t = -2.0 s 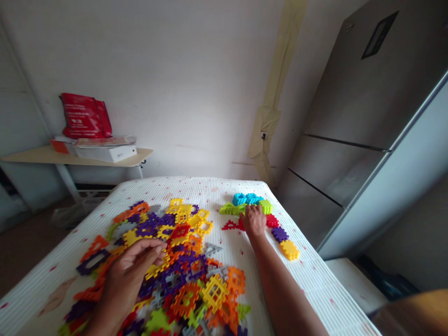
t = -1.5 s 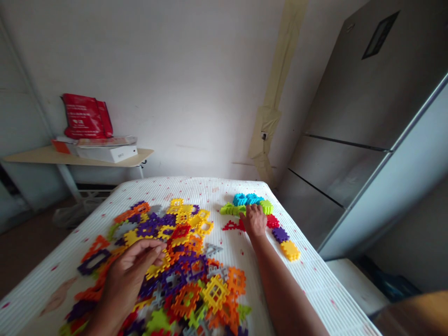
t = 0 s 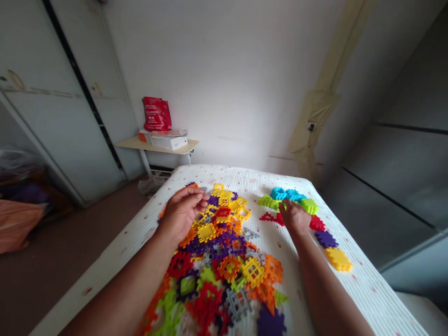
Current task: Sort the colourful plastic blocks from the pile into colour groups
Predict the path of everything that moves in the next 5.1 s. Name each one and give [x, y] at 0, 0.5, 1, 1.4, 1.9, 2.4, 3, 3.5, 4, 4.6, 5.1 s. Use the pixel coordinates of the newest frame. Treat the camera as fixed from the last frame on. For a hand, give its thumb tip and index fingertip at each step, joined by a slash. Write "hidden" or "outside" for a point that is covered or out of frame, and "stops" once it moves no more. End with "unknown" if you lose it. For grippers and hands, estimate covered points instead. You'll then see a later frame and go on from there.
lime green arch-window block: hidden [166, 258] [167, 250] [200, 230] [223, 224] [223, 228] [220, 230] [220, 233] [217, 227] [216, 229] [286, 202]
left hand: [203, 195]/[202, 194] [156, 261]/[163, 253] [163, 255]/[170, 250] [195, 228]/[194, 225] [215, 227]/[218, 228] [210, 229]/[217, 224] [212, 228]/[212, 224] [215, 230]/[214, 226] [210, 225]/[209, 221] [212, 227]/[209, 223] [210, 226]/[207, 218]
right hand: [282, 204]/[283, 206] [283, 201]/[284, 204] [282, 199]/[282, 202] [261, 204]/[259, 206] [231, 227]/[230, 223] [228, 239]/[227, 222] [226, 243]/[221, 219] [225, 246]/[219, 221] [226, 234]/[223, 223] [223, 236]/[226, 238] [284, 203]/[280, 205]

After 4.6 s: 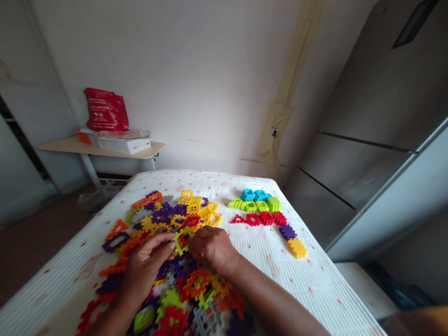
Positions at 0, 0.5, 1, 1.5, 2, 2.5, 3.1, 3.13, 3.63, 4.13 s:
lime green arch-window block: [181, 244] [254, 203] [256, 205] [255, 205] hidden hidden hidden hidden hidden hidden
lime green solid square block: [171, 302] [171, 302] [171, 302] [171, 302] [171, 302] [171, 302] [171, 302] [171, 302] [183, 293] [184, 241]
left hand: [176, 242]/[173, 237] [173, 241]/[171, 232] [173, 241]/[171, 234] [173, 242]/[171, 235] [163, 229]/[164, 223] [138, 206]/[141, 202] [168, 316]/[167, 303] [168, 316]/[168, 302] [176, 293]/[173, 291] [178, 242]/[170, 246]
right hand: [189, 249]/[193, 251] [252, 205]/[249, 207] [256, 207]/[253, 209] [256, 208]/[252, 209] [253, 204]/[249, 204] [202, 246]/[190, 249] [211, 234]/[203, 238] [211, 235]/[203, 238] [210, 238]/[203, 239] [192, 250]/[191, 231]

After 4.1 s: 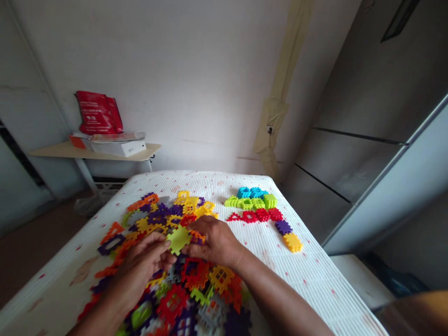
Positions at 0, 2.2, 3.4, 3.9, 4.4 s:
lime green solid square block: [178, 240] [270, 199] stops
lime green open-frame block: hidden [129, 218] hidden [137, 213] [172, 225]
left hand: [172, 241]/[165, 246] [105, 252]/[107, 250] unknown
right hand: [186, 248]/[185, 230] [270, 199]/[273, 196] [269, 184]/[269, 183] [267, 184]/[266, 184] [187, 240]/[187, 215]

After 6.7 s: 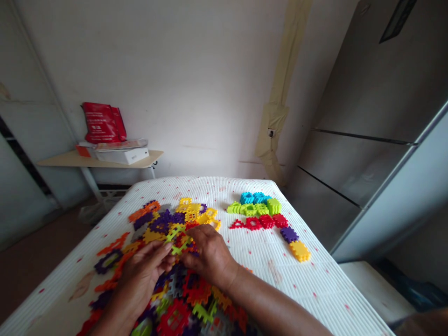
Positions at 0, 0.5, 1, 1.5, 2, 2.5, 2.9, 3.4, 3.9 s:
lime green open-frame block: [178, 239] [184, 235] [257, 206] [256, 207] [256, 208] hidden hidden hidden hidden
left hand: [173, 244]/[167, 248] [172, 242]/[169, 243] [174, 248]/[172, 244] [174, 249]/[171, 245] [174, 248]/[171, 245] [106, 232]/[109, 230] [101, 280]/[113, 270] [125, 271]/[138, 253] [140, 261]/[153, 251]
right hand: [182, 256]/[183, 235] [191, 246]/[191, 226] [251, 209]/[254, 205] [250, 211]/[254, 209] [250, 211]/[253, 210] [251, 209]/[253, 207] [251, 209]/[252, 207] stops

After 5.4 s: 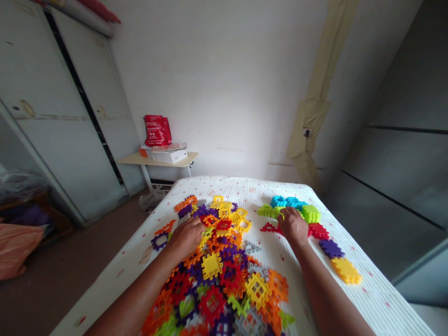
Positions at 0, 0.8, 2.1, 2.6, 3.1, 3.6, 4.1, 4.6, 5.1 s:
lime green four-pane block: [206, 233] [218, 228] [305, 213] [305, 213] [304, 214] hidden hidden hidden hidden
lime green triangular block: hidden [174, 240] [174, 240] [174, 240] [174, 240] [174, 240] [175, 243] [185, 245] [199, 259]
left hand: [200, 233]/[203, 239] [215, 232]/[210, 232] unknown
right hand: [283, 215]/[280, 215] [218, 245]/[225, 228] [298, 216]/[300, 215] [297, 216]/[300, 216] [295, 217]/[298, 217] [290, 212]/[291, 210] [290, 210]/[291, 210] [271, 210]/[270, 208] [208, 259]/[204, 251]

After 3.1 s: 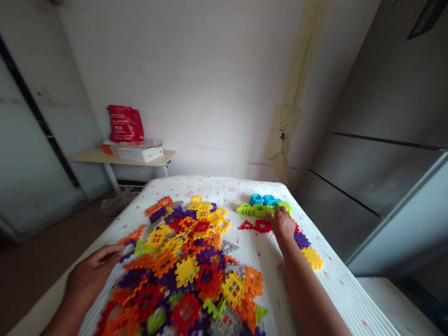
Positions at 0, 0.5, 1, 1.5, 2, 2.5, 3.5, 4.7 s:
lime green triangular block: [142, 248] [142, 248] [143, 253] [154, 253] [170, 267] [232, 206] [244, 206] [239, 209]
right hand: [270, 213]/[273, 213] [266, 209]/[267, 208] [266, 207]/[267, 207] [248, 208]/[248, 206] [181, 265]/[177, 258] [233, 213]/[230, 202] [248, 210]/[246, 201] [173, 331]/[173, 327]

